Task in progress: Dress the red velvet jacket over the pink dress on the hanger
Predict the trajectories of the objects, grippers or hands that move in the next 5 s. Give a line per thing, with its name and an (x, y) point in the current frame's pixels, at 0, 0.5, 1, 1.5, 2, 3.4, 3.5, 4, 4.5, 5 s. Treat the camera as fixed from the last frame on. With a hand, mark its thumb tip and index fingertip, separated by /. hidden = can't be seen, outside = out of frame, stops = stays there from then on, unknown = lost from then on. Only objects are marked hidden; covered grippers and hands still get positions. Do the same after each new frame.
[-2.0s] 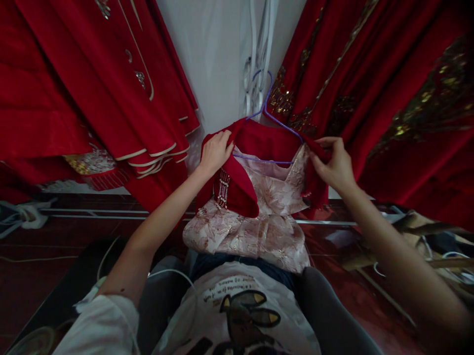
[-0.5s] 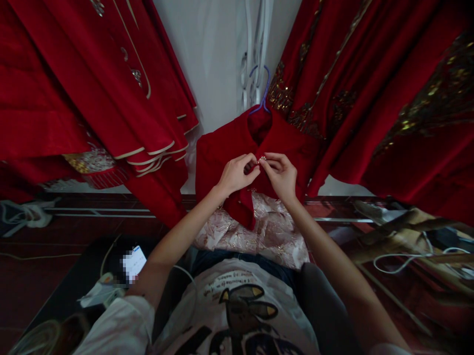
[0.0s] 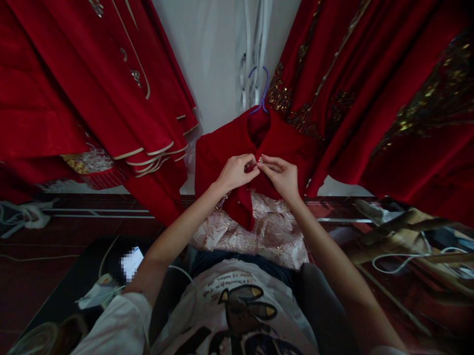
red velvet jacket: (257, 177) (258, 178) (257, 175) (256, 174) (255, 171) (254, 166) (254, 166) (254, 172) stops
left hand: (258, 168)/(256, 169) (260, 167)/(258, 170) (252, 161)/(255, 167) (260, 194)/(256, 195) (240, 185)/(238, 185) (232, 181)/(233, 178) (233, 181)/(234, 178) (247, 212)/(248, 201) (248, 213)/(245, 200) (244, 207)/(241, 202)
right hand: (260, 165)/(261, 156) (261, 165)/(261, 155) (272, 180)/(274, 163) (270, 184)/(267, 177) (243, 194)/(248, 184) (238, 175)/(235, 175) (238, 175)/(235, 174) (263, 194)/(258, 193) (254, 203)/(253, 203) (245, 203)/(244, 199)

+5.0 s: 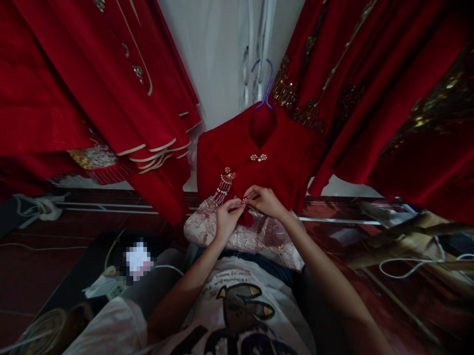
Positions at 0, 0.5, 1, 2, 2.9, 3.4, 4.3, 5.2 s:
red velvet jacket: (256, 171) (256, 171) (256, 172) (257, 171) (260, 170) (263, 171) (261, 183) (263, 139)
left hand: (245, 206)/(242, 201) (243, 206)/(242, 203) (241, 207)/(244, 201) (233, 188)/(232, 179) (250, 172)/(253, 162) (262, 162)/(263, 157) (245, 163)/(241, 164) (214, 141)/(212, 136)
right hand: (245, 201)/(245, 198) (248, 199)/(245, 197) (258, 199)/(256, 198) (257, 210)/(257, 205) (263, 211)/(260, 209) (266, 202)/(261, 203) (253, 153)/(264, 142) (306, 127)/(317, 146)

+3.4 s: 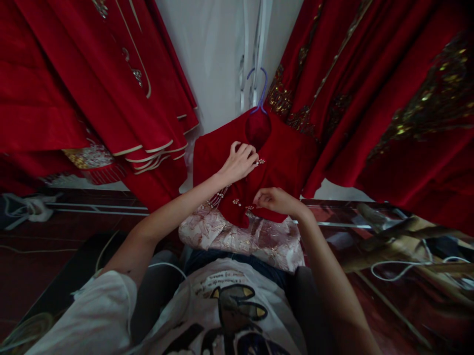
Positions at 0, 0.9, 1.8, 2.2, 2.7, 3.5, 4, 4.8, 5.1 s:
red velvet jacket: (256, 174) (253, 185) (255, 143) (200, 190) stops
pink brocade dress: (248, 238) (248, 238) (248, 238) (248, 209) (247, 211) (248, 220) (247, 219) (249, 214) (245, 209)
left hand: (256, 164)/(257, 160) (240, 165)/(236, 166) (210, 144)/(208, 139) (216, 139)/(212, 140) (201, 159)/(196, 169) (231, 166)/(228, 167) (231, 169)/(227, 169) (236, 162)/(239, 166) (190, 150)/(193, 156)
right hand: (260, 203)/(255, 205) (247, 155)/(258, 145) (298, 132)/(309, 150) (311, 140)/(309, 143) (314, 167)/(317, 170) (299, 184)/(299, 189) (319, 167)/(319, 168) (305, 134)/(308, 134) (308, 131)/(310, 135)

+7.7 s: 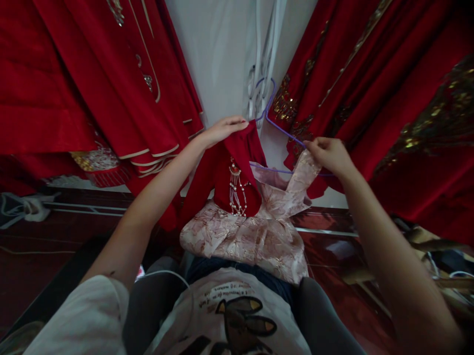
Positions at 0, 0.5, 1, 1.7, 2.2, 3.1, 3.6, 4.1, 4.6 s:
red velvet jacket: (230, 170) (221, 166) (220, 169) (244, 153) (254, 153) (257, 175) (252, 184) stops
pink brocade dress: (256, 220) (252, 242) stops
left hand: (249, 124)/(247, 129) (234, 136)/(234, 140) (233, 136)/(233, 141) (236, 139)/(233, 140) (238, 142)/(235, 142) (247, 167)/(246, 169) (243, 169)/(243, 167) (253, 171)/(250, 166) (253, 172)/(253, 167)
right hand: (303, 139)/(311, 152) (263, 159)/(263, 159) (261, 161)/(262, 163) (304, 144)/(298, 137) (344, 151)/(336, 149) (262, 172)/(262, 167) (257, 171)/(259, 166) stops

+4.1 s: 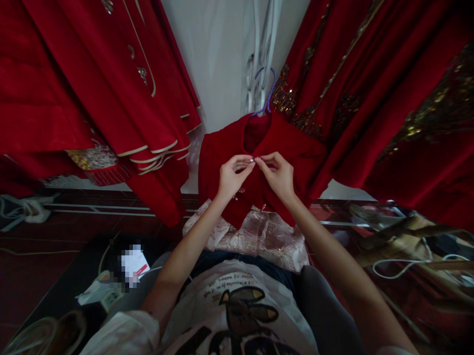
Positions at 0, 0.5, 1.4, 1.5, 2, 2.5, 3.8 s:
red velvet jacket: (256, 177) (258, 177) (260, 173) (262, 174) (257, 170) stops
left hand: (254, 164)/(251, 159) (254, 165)/(253, 160) (254, 167)/(256, 161) (252, 167)/(257, 162) (231, 181)/(226, 174) (234, 180)/(231, 174) (233, 195)/(233, 190)
right hand: (259, 160)/(261, 161) (259, 161)/(261, 159) (252, 183)/(264, 154) (258, 190)/(268, 158) (292, 184)/(291, 173) (238, 185)/(247, 177) (244, 182)/(241, 177)

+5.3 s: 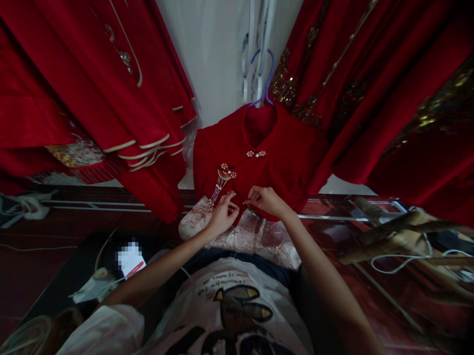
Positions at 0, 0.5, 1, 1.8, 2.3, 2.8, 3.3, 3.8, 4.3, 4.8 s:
left hand: (237, 209)/(237, 194) (238, 205)/(235, 198) (234, 203)/(234, 197) (227, 196)/(230, 192) (233, 203)/(237, 196) (234, 203)/(235, 202) (238, 200)/(234, 199) (227, 173)/(229, 170) (236, 171)/(237, 169) (262, 155)/(260, 152)
right hand: (249, 202)/(249, 200) (242, 203)/(242, 198) (240, 200)/(240, 194) (245, 195)/(241, 191) (242, 200)/(241, 197) (241, 202)/(241, 200) (242, 203)/(243, 200) (253, 203)/(254, 199) (253, 203)/(253, 200) (258, 211)/(257, 207)

